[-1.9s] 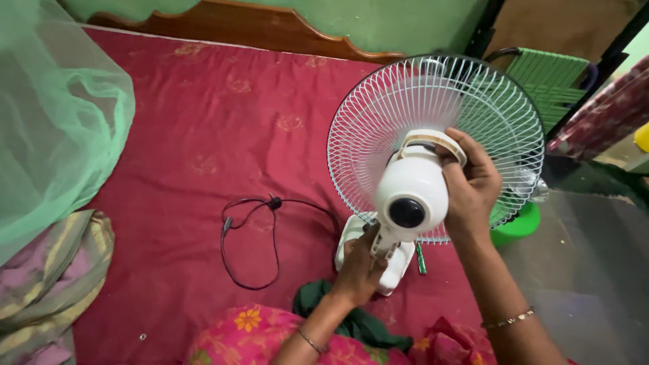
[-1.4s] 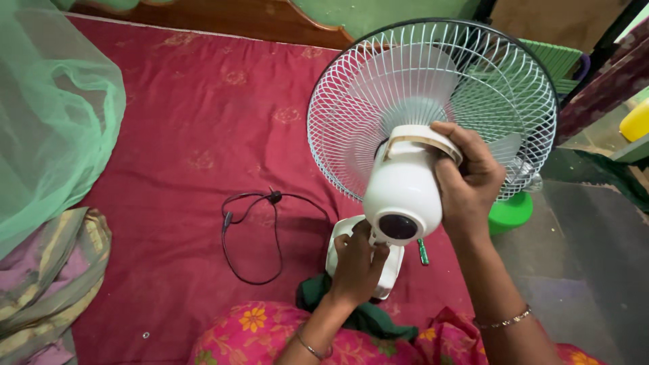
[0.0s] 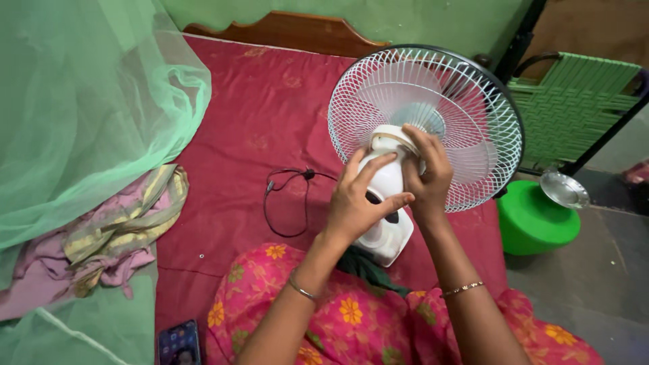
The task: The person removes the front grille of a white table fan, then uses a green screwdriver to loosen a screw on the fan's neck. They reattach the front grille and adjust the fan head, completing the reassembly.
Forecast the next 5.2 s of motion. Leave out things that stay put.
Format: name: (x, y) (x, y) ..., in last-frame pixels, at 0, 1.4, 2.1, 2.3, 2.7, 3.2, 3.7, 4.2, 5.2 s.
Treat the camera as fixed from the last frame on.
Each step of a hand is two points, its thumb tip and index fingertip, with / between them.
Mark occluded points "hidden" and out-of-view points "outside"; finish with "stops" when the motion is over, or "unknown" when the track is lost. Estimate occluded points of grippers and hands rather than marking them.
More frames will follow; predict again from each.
white table fan: (398, 157) (412, 134) (403, 122) (399, 123) (399, 115) (406, 108) (411, 110) (412, 117) (413, 119)
left hand: (412, 202)/(391, 153) (422, 175)/(396, 133) (411, 165)/(384, 124) (410, 166)/(383, 126) (409, 161)/(380, 122) (416, 150)/(392, 110) (423, 137)/(401, 99) (426, 129)/(408, 93) (428, 129)/(410, 88)
right hand: (410, 156)/(409, 126) (368, 201)/(377, 192) (390, 172)/(387, 159) (372, 176)/(379, 161) (393, 182)/(411, 161) (423, 153)/(428, 122) (452, 167)/(454, 145) (452, 166)/(454, 147) (447, 168)/(448, 149)

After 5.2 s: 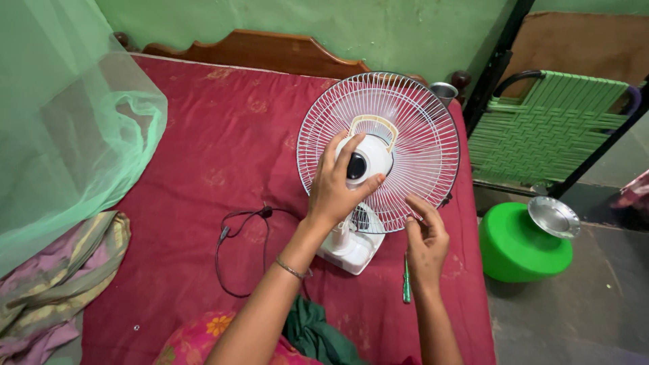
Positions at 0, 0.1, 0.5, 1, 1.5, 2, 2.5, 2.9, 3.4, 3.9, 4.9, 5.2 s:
bolt with black knob: (267, 212) (267, 212) (267, 212) (267, 212) (267, 212) (267, 212) (267, 214) (289, 213) (376, 220) (393, 231) (391, 229) (373, 245)
left hand: (383, 179)/(360, 134) (383, 180)/(360, 134) (375, 180)/(356, 135) (333, 200)/(312, 166) (292, 230)/(271, 201) (279, 233)/(264, 210) (279, 230)/(278, 218) (300, 237)/(300, 222) (356, 242)/(363, 224) (393, 174)/(358, 102) (379, 181)/(361, 143) (377, 180)/(358, 143)
right hand: (410, 219)/(410, 198) (409, 219)/(408, 199) (402, 220)/(402, 199) (389, 223)/(387, 203) (374, 231)/(369, 219) (330, 263)/(322, 248) (323, 271)/(313, 252) (332, 249)/(329, 231) (381, 222)/(383, 204) (403, 219)/(399, 208) (395, 226)/(388, 213) (374, 218)/(365, 210)

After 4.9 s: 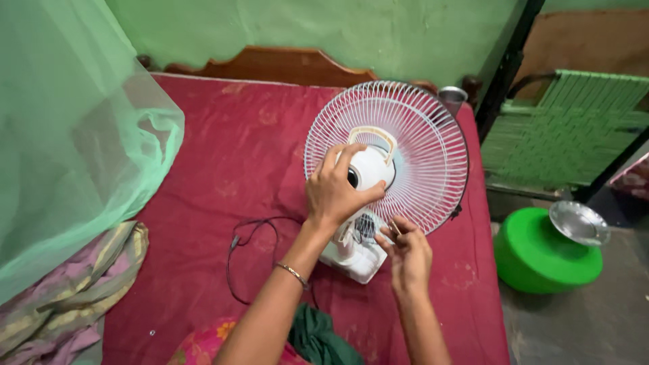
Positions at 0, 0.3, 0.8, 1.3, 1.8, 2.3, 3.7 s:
white table fan: (375, 172) (373, 170) (366, 168) (353, 175) (348, 178) stops
bolt with black knob: (398, 235) (380, 251) (373, 247) (372, 248) (380, 246) (372, 232) (363, 239)
left hand: (382, 187)/(363, 151) (380, 186)/(360, 151) (373, 205)/(344, 170) (364, 234)/(322, 200) (358, 234)/(319, 202) (358, 233)/(319, 201) (352, 228)/(313, 197)
right hand: (402, 231)/(395, 219) (381, 224)/(373, 216) (373, 226)/(368, 204) (370, 226)/(359, 206) (380, 230)/(373, 215) (374, 238)/(376, 219) (360, 245)/(367, 231)

